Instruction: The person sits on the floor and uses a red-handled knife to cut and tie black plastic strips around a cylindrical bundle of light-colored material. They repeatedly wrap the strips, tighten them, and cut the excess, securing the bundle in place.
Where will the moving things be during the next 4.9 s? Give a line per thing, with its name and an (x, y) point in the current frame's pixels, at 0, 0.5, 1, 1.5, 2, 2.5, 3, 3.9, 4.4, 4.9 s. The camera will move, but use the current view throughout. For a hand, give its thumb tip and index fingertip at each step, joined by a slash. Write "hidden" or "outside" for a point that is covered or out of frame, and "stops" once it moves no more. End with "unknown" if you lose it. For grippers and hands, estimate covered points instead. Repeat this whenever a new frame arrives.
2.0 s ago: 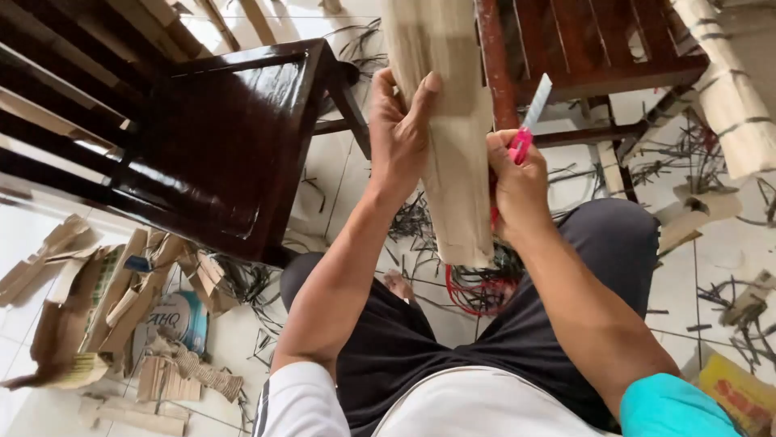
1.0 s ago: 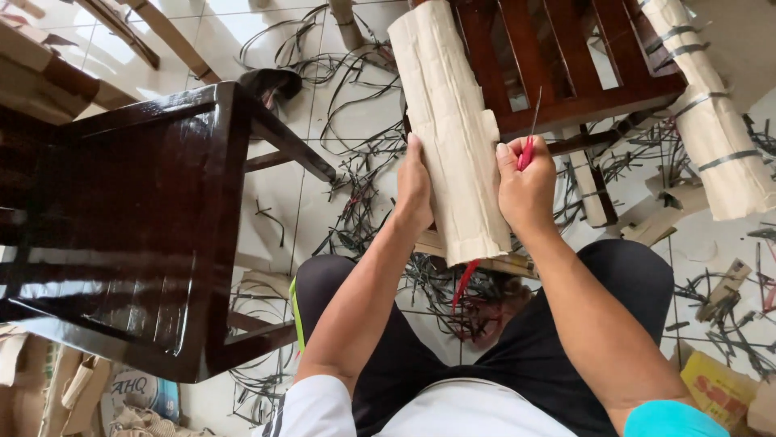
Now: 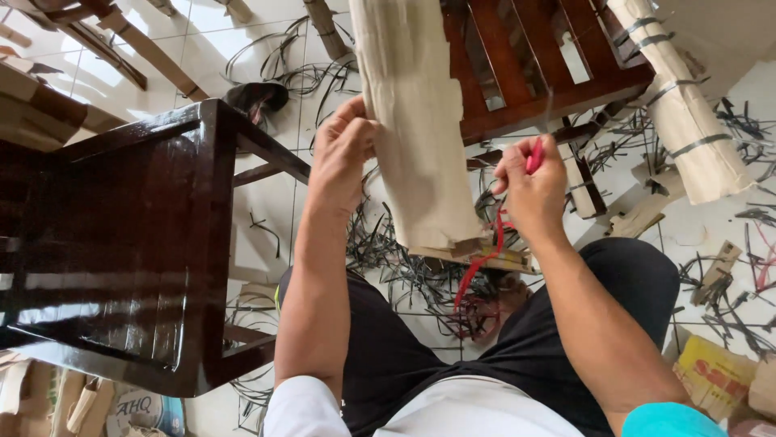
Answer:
light brown cardboard wrap: (412, 109) (396, 160) (424, 155) (433, 164) (421, 129) (416, 123) (427, 125) (438, 142) (433, 135) (439, 145)
red-handled utility knife: (536, 153) (564, 152) (555, 185) (524, 209) (538, 216) (652, 221) (597, 223) (513, 230) (526, 220) (534, 220)
dark gray plastic strip: hidden hidden hidden hidden hidden hidden (553, 219) (484, 214) (487, 195) (498, 196)
left hand: (376, 128)/(386, 100) (369, 114)/(369, 144) (404, 114)/(413, 124) (417, 112)/(419, 74) (438, 125)/(380, 97) (429, 129)/(378, 106) (455, 140)/(389, 120) (472, 165)/(398, 136) (475, 195)/(446, 135) (471, 176)/(410, 156)
right hand: (507, 145)/(509, 159) (529, 148)/(528, 162) (525, 187)/(532, 205) (501, 205)/(519, 221) (514, 207)/(516, 225) (640, 231)/(664, 235) (565, 220)/(571, 237) (491, 215)/(497, 228) (504, 205)/(503, 216) (513, 202)/(507, 213)

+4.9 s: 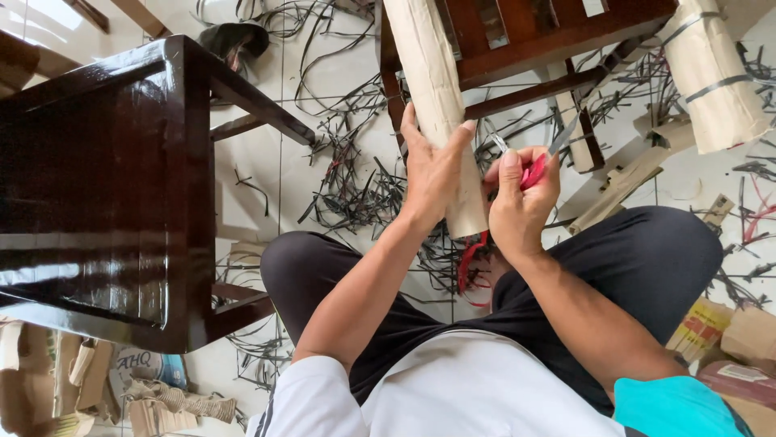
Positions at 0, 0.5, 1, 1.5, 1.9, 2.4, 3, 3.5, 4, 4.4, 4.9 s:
light brown cardboard wrap: (436, 87) (425, 74) (431, 75) (428, 76) (433, 75) (432, 79) (432, 77) (427, 73) stops
red-handled utility knife: (537, 169) (532, 153) (517, 154) (513, 157) (529, 139) (518, 143) (515, 146) (511, 150) (503, 159) (488, 167) (493, 168)
dark gray plastic strip: (500, 143) (492, 128) (482, 136) (478, 136) (477, 146) (473, 155) (462, 158) stops
left hand: (472, 121)/(405, 100) (454, 101)/(392, 74) (463, 97)/(395, 70) (454, 139)/(429, 140) (457, 142)/(454, 103) (475, 163)/(471, 152) (450, 157)/(450, 163) (424, 168)/(430, 168) (441, 173)/(448, 177) (468, 186)/(472, 179) (470, 197)/(471, 183)
right hand: (516, 150)/(509, 162) (507, 140)/(505, 152) (494, 139)/(495, 152) (493, 136)/(493, 155) (494, 134)/(494, 151) (484, 142)/(484, 159) (477, 150)/(482, 161) (478, 153)/(483, 162) (473, 160)/(478, 172) (462, 176)/(467, 186) (471, 178)/(475, 191)

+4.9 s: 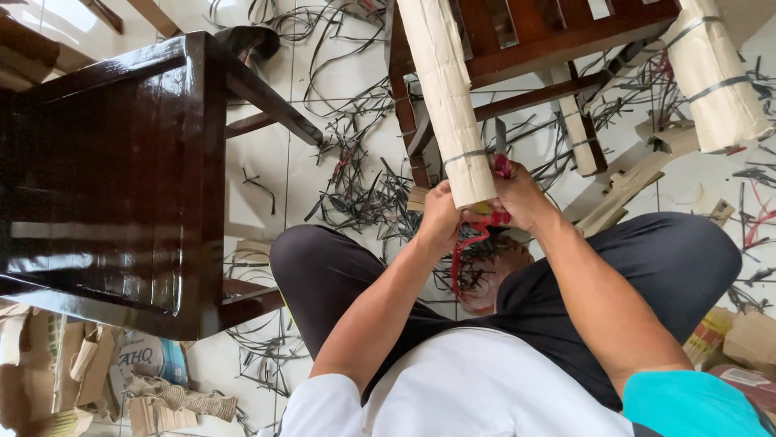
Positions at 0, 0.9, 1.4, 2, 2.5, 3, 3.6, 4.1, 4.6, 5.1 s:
red-handled utility knife: (501, 164) (559, 120) (578, 136) (539, 133) (536, 124) (529, 133) (529, 128) (525, 147) (510, 149) (499, 159)
dark gray plastic strip: (464, 155) (503, 146) (487, 126) (474, 114) (490, 122) (486, 117) (481, 125) (477, 138) (472, 137) (468, 131)
left hand: (477, 191)/(479, 178) (489, 162)/(490, 161) (486, 137)/(491, 155) (468, 120)/(480, 135) (489, 132)/(490, 153) (489, 128)/(487, 147) (490, 132)/(476, 158) (465, 118)/(471, 138) (464, 114)/(469, 128) (460, 106)/(472, 129)
right hand: (479, 173)/(482, 186) (526, 134)/(529, 147) (544, 121)/(530, 134) (509, 121)/(510, 128) (507, 111)/(510, 116) (496, 113)/(499, 121) (487, 126)/(490, 127) (480, 144)/(484, 140) (475, 143)/(484, 150) (487, 141)/(471, 140)

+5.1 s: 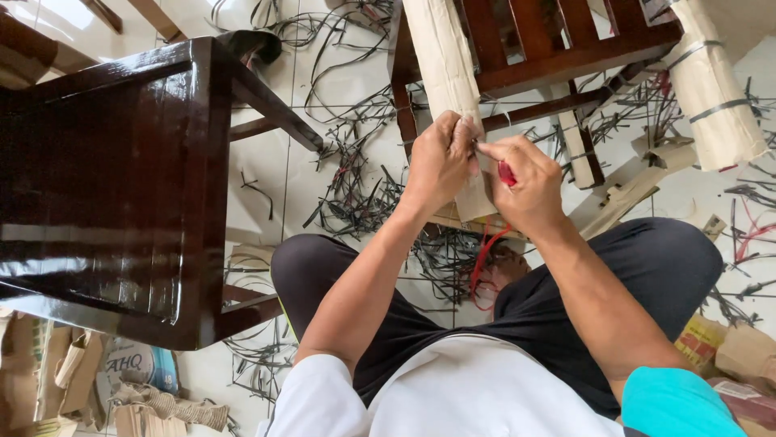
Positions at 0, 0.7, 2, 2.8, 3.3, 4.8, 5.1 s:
red-handled utility knife: (506, 172) (527, 144) (539, 154) (541, 142) (538, 143) (544, 150) (551, 147)
dark gray plastic strip: (475, 144) (482, 159) (483, 168) (480, 173) (486, 174) (495, 162) (502, 162)
left hand: (468, 119)/(479, 142) (472, 170)/(479, 149) (459, 155)/(467, 178) (449, 158)/(459, 183) (465, 153)/(465, 178) (491, 155)/(478, 174) (496, 153)/(494, 172)
right hand: (494, 154)/(479, 153) (492, 147)/(497, 163) (513, 147)/(519, 177) (522, 130)/(523, 165) (522, 132)/(518, 164) (524, 139)/(517, 168) (532, 135)/(523, 164)

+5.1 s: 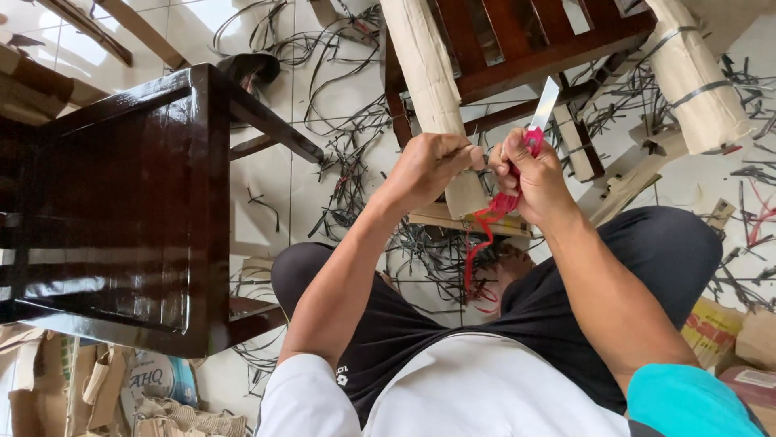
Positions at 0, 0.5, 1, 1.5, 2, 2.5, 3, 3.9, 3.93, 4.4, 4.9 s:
red-handled utility knife: (532, 140) (541, 131) (588, 141) (520, 151) (517, 157) (517, 146) (502, 151) (517, 148) (517, 146) (519, 144) (520, 138)
dark gray plastic strip: (485, 158) (490, 152) (480, 133) (480, 156) (479, 167) (485, 164) (479, 163) (467, 162) (468, 165) (461, 172) (468, 168)
left hand: (477, 149)/(477, 168) (473, 160)/(487, 154) (474, 151)/(476, 155) (472, 148)/(475, 156) (468, 162)/(469, 147) (475, 159)/(481, 156) (467, 167)/(471, 164) (466, 160)/(464, 169) (463, 160)/(463, 169) (441, 153)/(437, 171) (489, 103)/(482, 119)
right hand: (512, 129)/(507, 159) (509, 121)/(511, 153) (553, 120)/(542, 124) (489, 148)/(488, 160) (484, 155)/(485, 170) (479, 140)/(471, 137) (475, 156)/(468, 157) (493, 146)/(494, 158) (492, 145)/(494, 157) (493, 142)/(495, 156) (488, 138)/(490, 150)

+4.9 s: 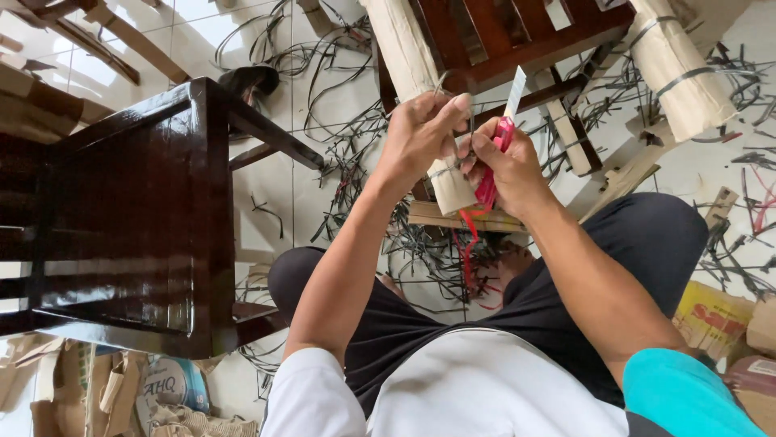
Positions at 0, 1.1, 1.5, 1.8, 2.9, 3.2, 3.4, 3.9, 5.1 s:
red-handled utility knife: (503, 132) (504, 176) (494, 164) (487, 141) (462, 60) (474, 57) (475, 56) (469, 55) (466, 51)
left hand: (467, 99)/(464, 116) (468, 135)/(449, 142) (478, 134)/(465, 143) (544, 158)/(532, 155) (343, 157)/(346, 163) (356, 164)/(357, 162) (351, 169)/(356, 168) (351, 177)/(347, 177) (351, 158)/(348, 159)
right hand: (472, 134)/(475, 145) (494, 192)/(492, 189) (479, 179)/(483, 163) (483, 162)/(479, 146) (449, 60)/(448, 71) (460, 47)/(462, 70) (461, 48)/(463, 69) (459, 47)/(453, 69) (457, 44)/(447, 67)

